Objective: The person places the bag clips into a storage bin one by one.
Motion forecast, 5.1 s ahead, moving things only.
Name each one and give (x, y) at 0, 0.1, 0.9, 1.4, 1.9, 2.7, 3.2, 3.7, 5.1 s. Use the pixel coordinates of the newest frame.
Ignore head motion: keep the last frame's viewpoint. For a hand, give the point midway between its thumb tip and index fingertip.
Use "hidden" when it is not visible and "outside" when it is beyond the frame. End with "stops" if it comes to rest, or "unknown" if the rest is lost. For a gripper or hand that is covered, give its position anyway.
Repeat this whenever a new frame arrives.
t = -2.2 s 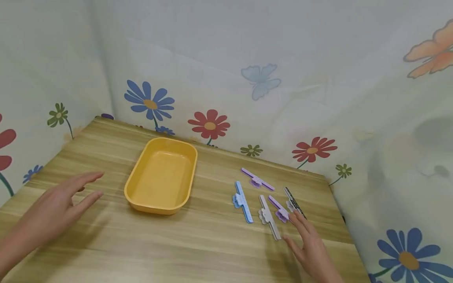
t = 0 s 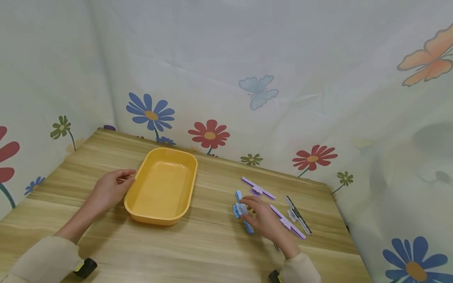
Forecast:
blue bag clip: (243, 211) (243, 211) (241, 211) (242, 211) (241, 211) (242, 207) (244, 200) (242, 194) (217, 185)
right hand: (236, 206) (235, 206) (230, 209) (231, 207) (232, 206) (235, 199) (238, 191) (236, 186) (211, 175)

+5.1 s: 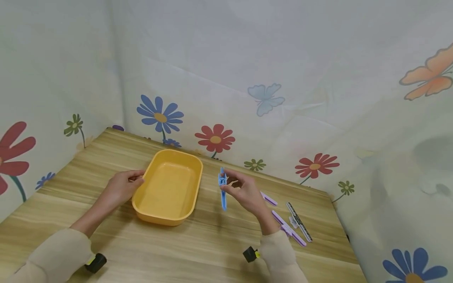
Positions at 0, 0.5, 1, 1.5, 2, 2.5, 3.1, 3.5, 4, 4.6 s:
blue bag clip: (223, 187) (213, 184) (199, 182) (183, 180) (170, 180) (163, 179) (157, 180) (155, 184) (154, 188) (154, 192)
right hand: (217, 177) (207, 174) (194, 172) (179, 169) (167, 168) (159, 168) (154, 170) (151, 174) (150, 177) (149, 180)

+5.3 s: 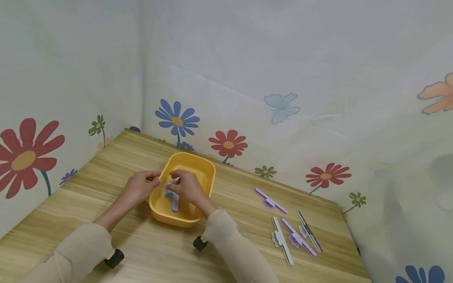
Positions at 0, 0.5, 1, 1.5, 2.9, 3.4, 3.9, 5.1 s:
right hand: (165, 179) (169, 176) (174, 175) (182, 174) (212, 174) (230, 178) (248, 183) (281, 194)

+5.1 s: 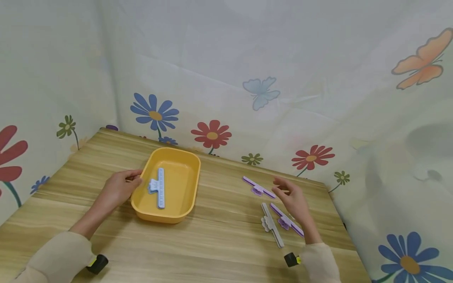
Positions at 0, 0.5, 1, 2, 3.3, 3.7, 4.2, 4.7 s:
right hand: (267, 181) (276, 186) (276, 191) (262, 212) (258, 220) stops

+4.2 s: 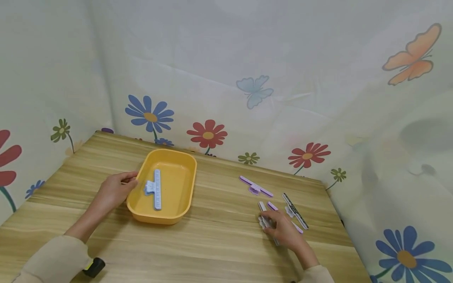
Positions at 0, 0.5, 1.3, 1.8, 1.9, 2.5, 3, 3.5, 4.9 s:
white bag clip: (268, 223) (268, 223) (271, 220) (275, 213) (277, 212) (283, 207) (281, 206) (276, 204) (252, 194)
right hand: (256, 219) (256, 219) (262, 212) (267, 204) (269, 202) (276, 198) (274, 197) (269, 195) (245, 186)

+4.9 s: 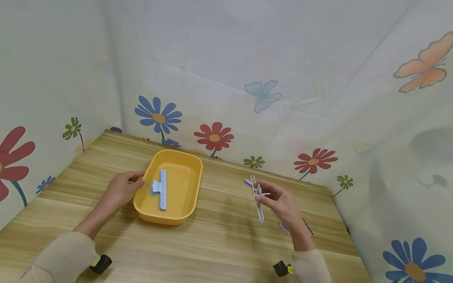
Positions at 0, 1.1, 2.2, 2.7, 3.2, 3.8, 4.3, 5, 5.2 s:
white bag clip: (258, 197) (230, 186) (198, 178) (183, 171) (174, 169) (168, 165) (167, 174) (168, 183) (168, 184)
right hand: (251, 189) (223, 179) (191, 168) (177, 162) (168, 159) (163, 156) (162, 163) (162, 173) (162, 175)

